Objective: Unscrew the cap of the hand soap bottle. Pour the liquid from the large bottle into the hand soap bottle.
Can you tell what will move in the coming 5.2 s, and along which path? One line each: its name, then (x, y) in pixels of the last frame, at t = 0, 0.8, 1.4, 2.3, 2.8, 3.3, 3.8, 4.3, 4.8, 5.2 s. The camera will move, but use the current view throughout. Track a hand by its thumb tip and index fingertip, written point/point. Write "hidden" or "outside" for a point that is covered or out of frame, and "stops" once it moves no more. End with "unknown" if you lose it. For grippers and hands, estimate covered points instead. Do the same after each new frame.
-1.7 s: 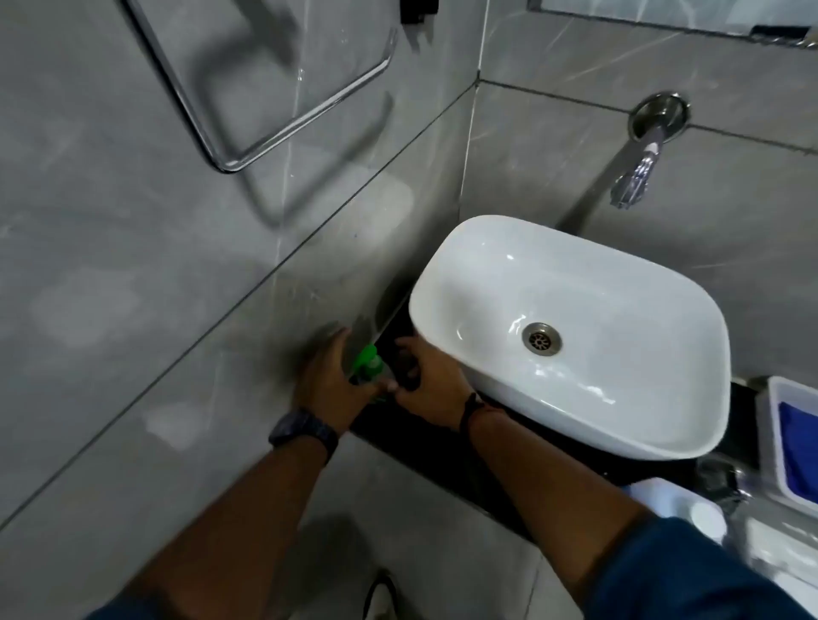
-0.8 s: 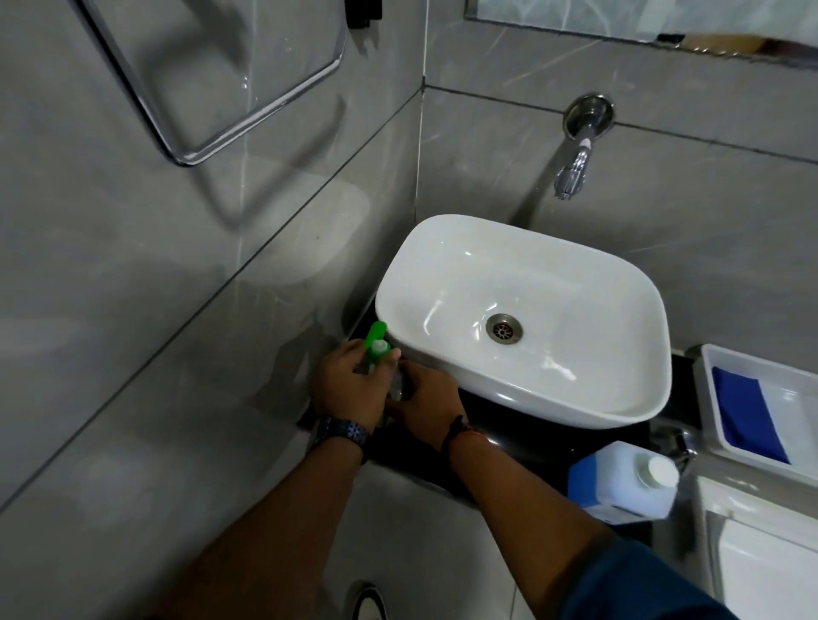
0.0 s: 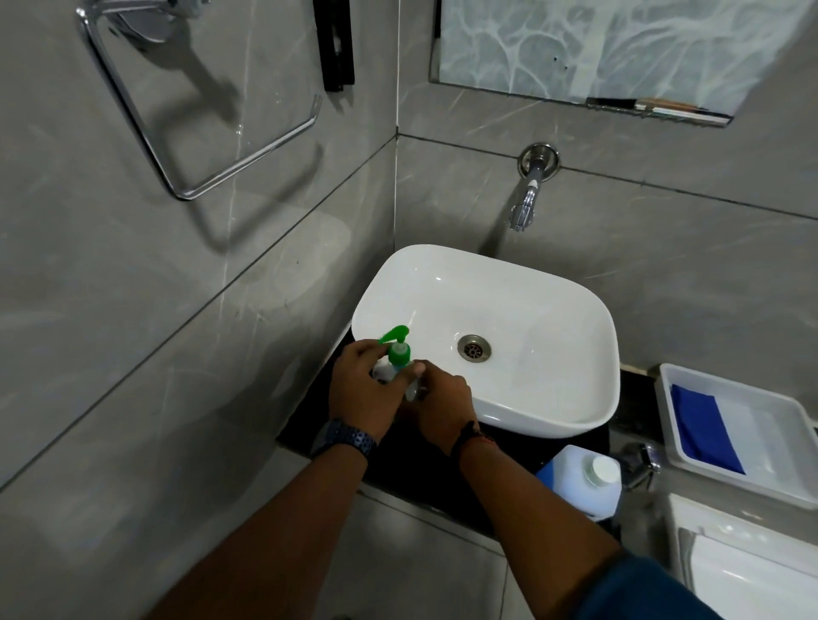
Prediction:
small clear hand soap bottle: (397, 377) (410, 365) (405, 341) (394, 344) (348, 335) (341, 389) (340, 395) stops
green pump cap with tube: (399, 348) (410, 317) (418, 294) (418, 249) (417, 227) (393, 407) (388, 420) (380, 434) (400, 438) (400, 438)
left hand: (425, 365)/(396, 351) (432, 392)/(405, 363) (422, 370)/(397, 338) (407, 358)/(388, 330) (366, 354)/(339, 327) (341, 411)/(334, 376) (330, 410)/(334, 381) (332, 414)/(328, 362) (375, 430)/(337, 390) (589, 533)/(542, 445)
right hand: (391, 394)/(406, 372) (400, 340)/(414, 320) (406, 310)/(416, 292) (410, 263)/(423, 231) (404, 248)/(419, 222) (391, 419)/(391, 397) (393, 427)/(395, 414) (386, 426)/(395, 409) (429, 394)/(439, 380) (588, 438)/(606, 428)

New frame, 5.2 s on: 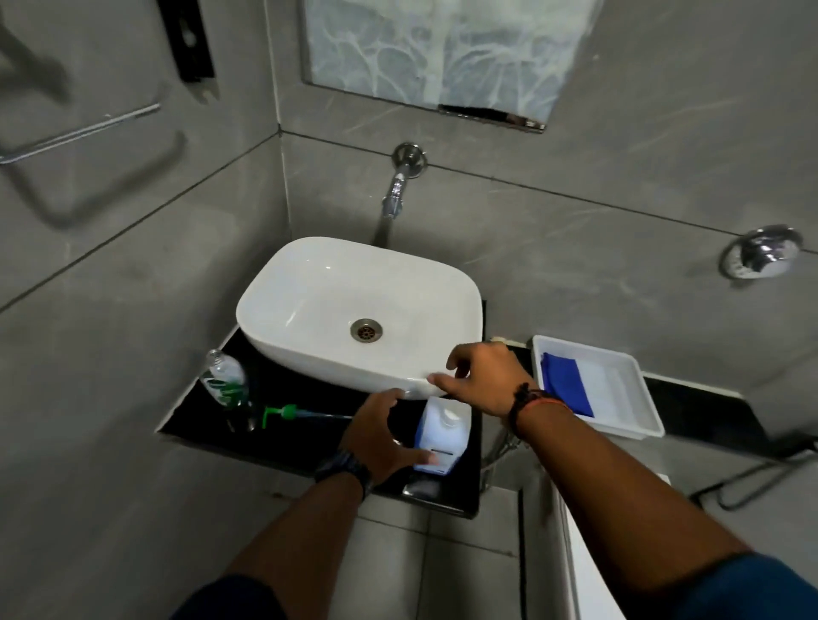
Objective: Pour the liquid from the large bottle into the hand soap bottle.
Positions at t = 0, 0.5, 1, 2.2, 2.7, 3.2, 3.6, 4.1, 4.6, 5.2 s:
large bottle of blue liquid: (442, 437) (438, 430) (429, 394) (411, 344) (404, 340) (390, 349) (387, 391) (391, 416) (390, 419) (358, 411)
white screw cap: (451, 414) (448, 410) (442, 353) (421, 291) (416, 288) (448, 299) (435, 418) (425, 439) (429, 444) (429, 444)
left hand: (439, 462)/(408, 399) (461, 438)/(435, 427) (451, 398)/(428, 366) (435, 357)/(409, 295) (426, 354)/(403, 294) (410, 365)/(386, 316) (403, 407)/(385, 356) (404, 435)/(391, 388) (379, 441)/(362, 384) (262, 378)/(181, 367)
right hand: (433, 381)/(451, 374) (445, 418)/(451, 417) (442, 367)/(428, 347) (424, 308)/(400, 292) (409, 302)/(395, 283) (443, 320)/(434, 302) (435, 425)/(433, 414) (424, 440)/(421, 432) (390, 463)/(398, 409) (341, 428)/(365, 393)

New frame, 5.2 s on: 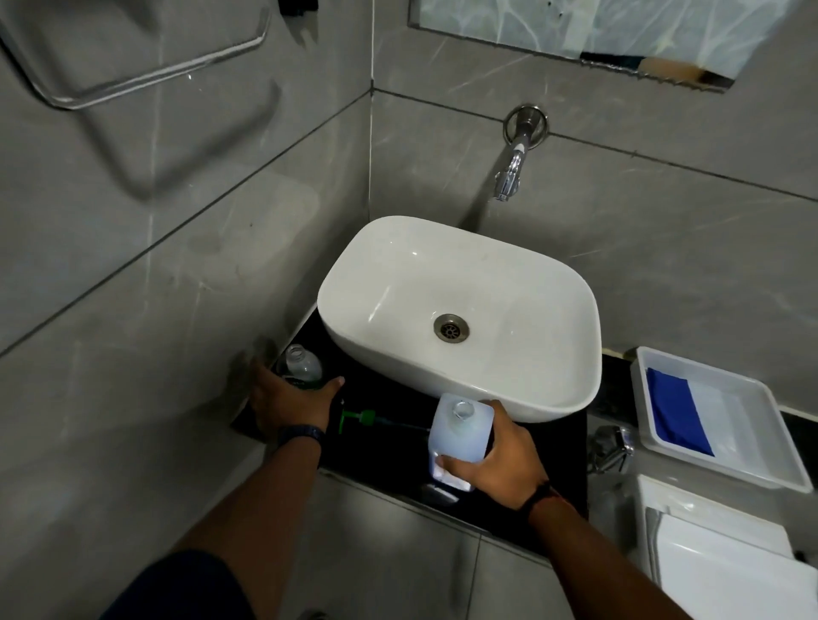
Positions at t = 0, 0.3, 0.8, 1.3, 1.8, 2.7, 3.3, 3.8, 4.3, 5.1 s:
small clear hand soap bottle: (302, 368) (299, 365) (400, 288) (542, 241) (571, 245) (572, 247) (572, 243) (574, 239) (569, 236) (569, 228)
large bottle of blue liquid: (459, 440) (443, 386) (508, 304) (713, 282) (785, 286) outside outside outside outside outside
left hand: (342, 379)/(257, 360) (328, 369)/(280, 358) (446, 306)/(387, 256) (586, 269)/(516, 194) (621, 272)/(553, 196) (619, 273)/(548, 186) (616, 269)/(542, 185) (615, 266)/(540, 185) (611, 263)/(537, 182) (615, 254)/(542, 176)
right hand: (440, 458)/(465, 415) (418, 403)/(453, 358) (482, 309)/(528, 259) (652, 284)/(670, 202) (702, 299)/(720, 215) (732, 287)/(723, 227) (731, 278)/(720, 218) (748, 274)/(718, 217) (740, 267)/(704, 208) (756, 258)/(711, 201)

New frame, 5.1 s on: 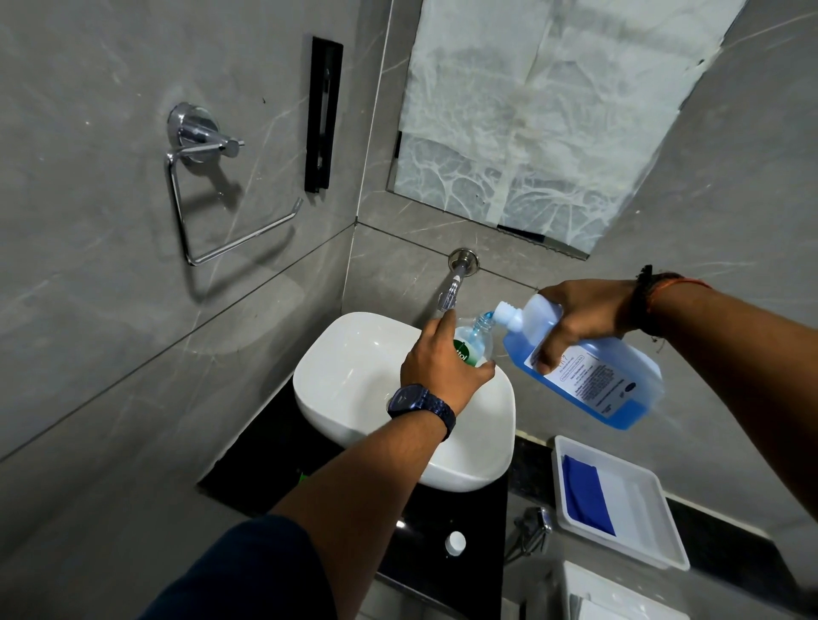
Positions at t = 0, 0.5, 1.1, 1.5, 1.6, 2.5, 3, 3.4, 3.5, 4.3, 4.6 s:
small clear hand soap bottle: (472, 345) (469, 340) (467, 335) (468, 334) (468, 334) (463, 334) stops
large bottle of blue liquid: (580, 363) (579, 358) (579, 352) (580, 350) (579, 349) (575, 347) stops
right hand: (543, 374)/(536, 341) (540, 370)/(530, 334) (538, 363)/(529, 327) (541, 362)/(529, 326) (540, 362)/(528, 325) (537, 362)/(525, 325) (536, 360)/(524, 323) (540, 360)/(527, 326) (540, 360)/(527, 326) (536, 357)/(523, 321) (534, 356)/(522, 322)

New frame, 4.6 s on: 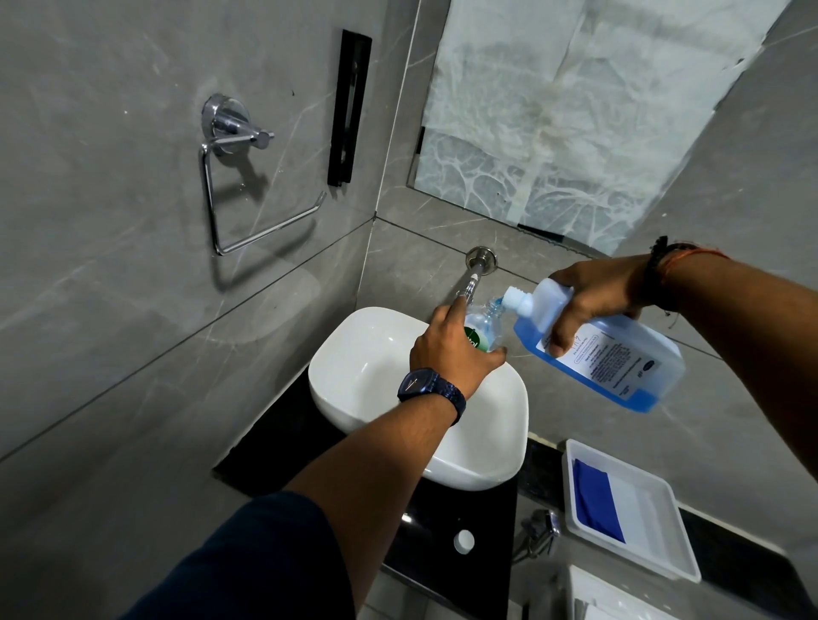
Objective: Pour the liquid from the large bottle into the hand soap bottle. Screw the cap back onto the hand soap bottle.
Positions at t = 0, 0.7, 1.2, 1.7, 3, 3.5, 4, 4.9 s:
small clear hand soap bottle: (481, 330) (475, 332) (472, 328) (420, 331) (296, 436) (290, 441) (293, 435) (344, 378)
green pump cap with tube: hidden hidden hidden hidden (331, 471) (331, 471) (351, 419) (405, 282)
large bottle of blue liquid: (597, 346) (591, 348) (579, 350) (494, 347) (414, 490) stops
left hand: (506, 350)/(466, 299) (501, 349)/(461, 304) (499, 347)/(459, 304) (443, 350)/(405, 312) (320, 451)/(291, 417) (315, 458)/(287, 427) (315, 453)/(291, 420) (371, 395)/(338, 356)
right hand: (556, 359)/(544, 324) (552, 358)/(537, 327) (539, 358)/(532, 324) (473, 357)/(495, 318) (400, 510)/(428, 468) (352, 464)/(359, 457) (328, 457)/(328, 456) (397, 280)/(410, 274)

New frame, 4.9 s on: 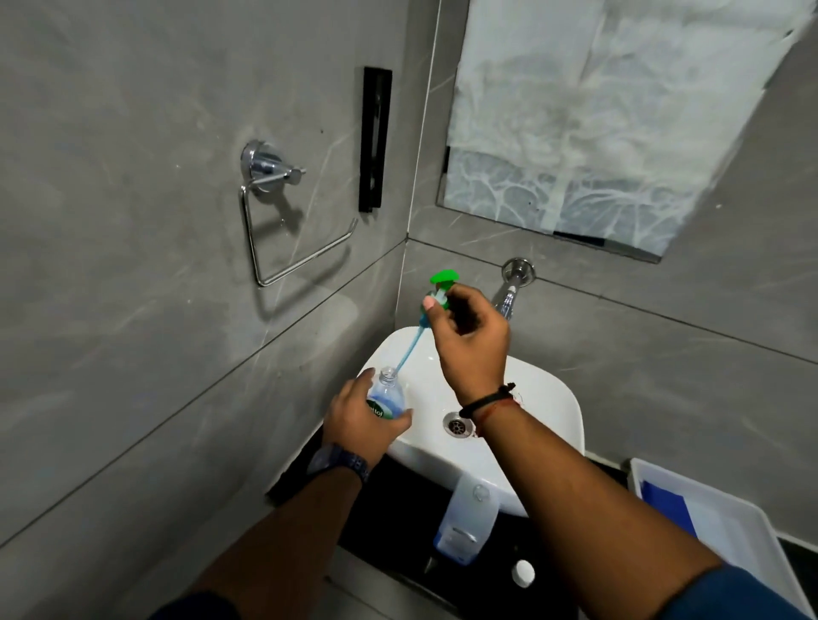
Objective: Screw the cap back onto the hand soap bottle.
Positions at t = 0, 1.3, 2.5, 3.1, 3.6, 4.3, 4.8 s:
small clear hand soap bottle: (385, 399) (429, 384) (429, 373) (429, 367) (418, 370) (359, 413) (331, 446)
green pump cap with tube: (437, 299) (442, 331) (442, 321) (440, 318) (426, 324) (361, 385) (331, 429)
left hand: (413, 415)/(377, 378) (456, 387)/(428, 339) (456, 376)/(430, 334) (450, 373)/(428, 334) (439, 378)/(412, 337) (380, 418)/(355, 391) (354, 457)/(324, 427)
right hand: (430, 298)/(442, 291) (433, 345)/(432, 328) (422, 338)/(433, 320) (420, 333)/(434, 318) (409, 344)/(426, 297) (362, 388)/(365, 341) (356, 404)/(361, 376)

